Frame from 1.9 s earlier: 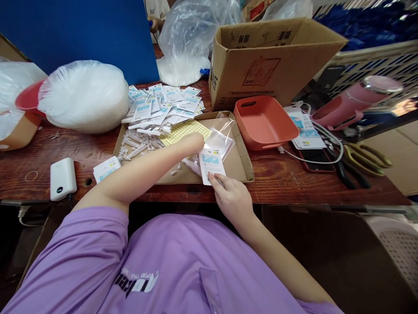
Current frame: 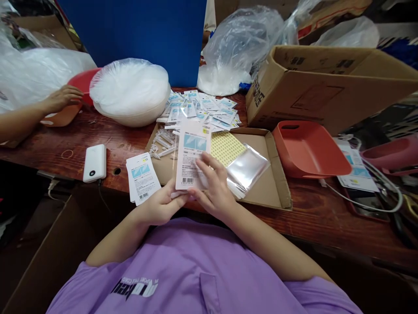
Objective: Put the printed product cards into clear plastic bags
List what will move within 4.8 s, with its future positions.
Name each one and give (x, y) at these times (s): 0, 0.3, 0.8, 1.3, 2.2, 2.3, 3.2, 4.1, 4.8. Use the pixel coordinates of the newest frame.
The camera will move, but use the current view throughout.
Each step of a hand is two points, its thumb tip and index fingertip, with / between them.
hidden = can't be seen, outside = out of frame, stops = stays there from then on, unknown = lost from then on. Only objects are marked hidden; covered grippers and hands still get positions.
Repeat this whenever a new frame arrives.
printed product card: (193, 157) (184, 148) (182, 114) (177, 114) stops
clear plastic bag: (193, 150) (184, 152) (180, 119) (176, 117) stops
printed product card: (144, 178) (144, 178) (144, 178) (147, 178) (241, 199) (240, 198) (252, 182) (215, 182) (192, 167)
clear plastic bag: (247, 170) (247, 170) (247, 170) (247, 170) (247, 170) (251, 166) hidden (194, 125) (191, 152)
left hand: (189, 196)/(196, 177) (181, 192)/(190, 176) (149, 172)/(148, 157) (136, 176)/(136, 165) (224, 164)/(220, 166) (248, 168)/(235, 162) unknown
right hand: (190, 187)/(198, 156) (181, 176)/(196, 143) (173, 122)/(188, 107) (154, 198)/(146, 192) (260, 223)/(255, 215) (263, 221)/(255, 207) (261, 208)/(246, 195) (231, 215)/(215, 209) (197, 203)/(188, 193)

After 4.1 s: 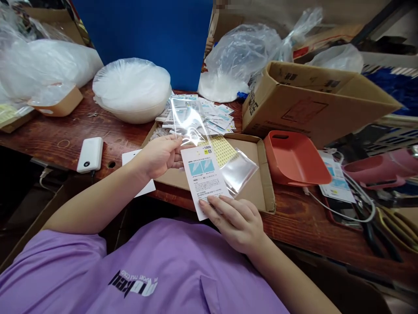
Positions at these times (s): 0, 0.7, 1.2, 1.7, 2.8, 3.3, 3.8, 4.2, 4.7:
printed product card: (204, 180) (186, 165) (174, 150) hidden (174, 123) stops
clear plastic bag: (189, 125) (186, 150) (174, 153) hidden (172, 127) stops
printed product card: (137, 172) (137, 172) (137, 172) (137, 172) (179, 184) (241, 200) (250, 190) (249, 188) (260, 192)
clear plastic bag: (238, 171) (238, 171) (238, 171) (238, 171) (238, 171) (243, 171) (247, 166) (250, 162) (249, 160)
left hand: (186, 139)/(193, 141) (181, 194)/(190, 166) (161, 188)/(169, 162) (136, 172)/(137, 155) (137, 163)/(137, 153) (237, 177)/(223, 165) unknown
right hand: (216, 210)/(202, 204) (185, 198)/(178, 187) (169, 178)/(175, 145) unknown

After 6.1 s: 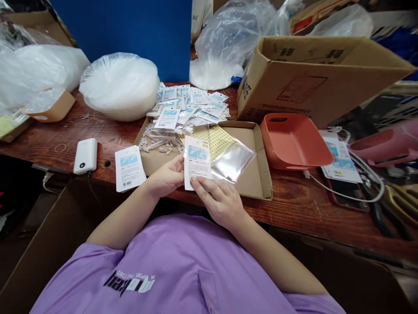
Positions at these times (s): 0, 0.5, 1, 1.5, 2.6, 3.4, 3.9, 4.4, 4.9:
printed product card: (197, 162) (170, 149) (168, 118) stops
clear plastic bag: (196, 147) (168, 153) (166, 122) stops
printed product card: (130, 167) (130, 167) (130, 167) (133, 172) (149, 172) (260, 199) (223, 203) (223, 181) (200, 171)
clear plastic bag: (233, 160) (233, 160) (233, 160) (233, 160) (233, 160) (232, 161) (225, 151) (209, 152) (194, 155)
left hand: (197, 178)/(200, 154) (159, 185)/(167, 161) (116, 166)/(119, 155) (121, 169)/(124, 160) (120, 165)/(121, 154) (221, 161)/(213, 147) (214, 153)/(215, 153) (200, 153)/(204, 151) (191, 167)/(198, 157)
right hand: (204, 191)/(190, 180) (165, 173)/(182, 141) (145, 164)/(147, 139) (136, 191)/(132, 187) (167, 186)/(154, 181) (265, 213)/(271, 207) (244, 225)/(239, 222) (234, 205)/(223, 199) (210, 197)/(197, 188)

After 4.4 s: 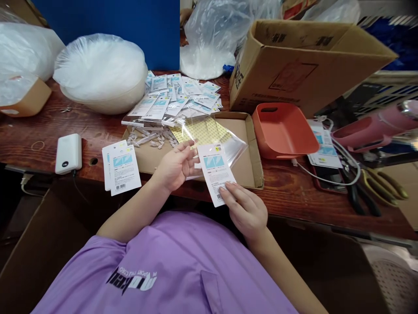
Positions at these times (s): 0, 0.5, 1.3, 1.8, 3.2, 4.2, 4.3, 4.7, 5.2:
printed product card: (217, 173) (194, 164) (177, 152) (161, 147) (151, 113) (151, 113) (151, 113) (151, 113) hidden
clear plastic bag: (202, 144) (187, 148) (181, 160) (165, 156) (150, 118) (150, 118) (150, 118) (150, 118) hidden
printed product card: (124, 168) (124, 168) (124, 168) (124, 168) (127, 185) (125, 176) (122, 161) (120, 158) (122, 139)
clear plastic bag: hidden hidden hidden (168, 193) (75, 152) (124, 154) (122, 145) (123, 148) (129, 140)
left hand: (193, 146)/(197, 143) (184, 161)/(191, 149) (183, 173)/(187, 158) (165, 189)/(174, 172) (64, 166)/(69, 150) (102, 157)/(119, 151) (105, 164)/(123, 153) (101, 190)/(117, 165) (116, 182)/(125, 156)
right hand: (228, 196)/(218, 192) (204, 190)/(191, 182) (191, 170)/(181, 158) (167, 168)/(179, 139) (136, 199)/(122, 203) (133, 197)/(121, 197) (131, 187)/(111, 183) (134, 185)/(111, 178) (122, 174)/(129, 127)

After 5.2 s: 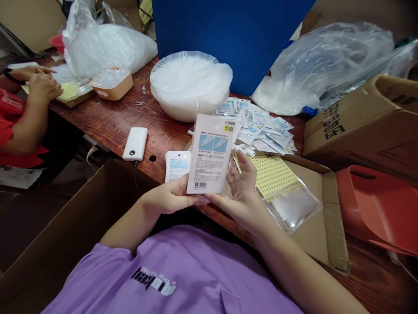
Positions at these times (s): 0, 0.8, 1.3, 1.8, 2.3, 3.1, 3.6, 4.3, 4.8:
printed product card: (212, 155) (233, 121) (203, 134) (233, 117) (237, 126) stops
clear plastic bag: (212, 157) (231, 126) (199, 137) (224, 119) (232, 125) stops
printed product card: (178, 166) (178, 166) (178, 166) (178, 166) (178, 166) (269, 217) (347, 254) (370, 244) (357, 241)
clear plastic bag: (295, 206) (295, 206) (295, 206) (295, 206) (295, 206) (295, 206) (300, 206) (298, 179) (293, 168)
left hand: (206, 203)/(219, 178) (175, 171)/(175, 159) (176, 174)/(175, 163) (168, 173)/(171, 159) (165, 171)/(171, 157) (199, 162)/(209, 154) (321, 208)/(314, 199) (292, 173)/(293, 175) (289, 180)/(295, 177)
right hand: (207, 194)/(238, 152) (208, 148)/(226, 127) (203, 147)/(200, 132) (237, 119)/(237, 115) (205, 175)/(209, 160) (267, 248)/(253, 242) (304, 269)/(295, 251) (319, 251)/(324, 238) (303, 246)/(305, 237)

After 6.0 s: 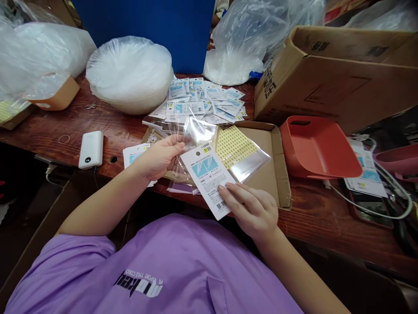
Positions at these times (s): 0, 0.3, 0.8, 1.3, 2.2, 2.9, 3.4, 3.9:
printed product card: (210, 179) (196, 176) (183, 167) (161, 129) (169, 103) (169, 110) stops
clear plastic bag: (194, 148) (190, 153) (183, 165) (161, 139) (172, 109) (168, 115) stops
printed product card: (138, 160) (138, 160) (138, 160) (138, 160) (138, 160) (133, 171) (136, 174) (151, 161)
clear plastic bag: hidden hidden hidden (162, 180) (109, 155) (74, 163) (94, 143) (95, 138)
left hand: (184, 146)/(190, 142) (182, 148)/(188, 145) (177, 171)/(184, 158) (160, 171)/(163, 154) (109, 163)/(111, 150) (76, 170)/(75, 152) (94, 149)/(96, 135) (97, 146)/(96, 130)
right hand: (228, 197)/(219, 188) (212, 193)/(201, 178) (181, 195)/(179, 174) (163, 154)/(173, 123) (170, 118)/(176, 94) (145, 196)/(140, 193) (144, 196)/(142, 178) (177, 170)/(159, 162)

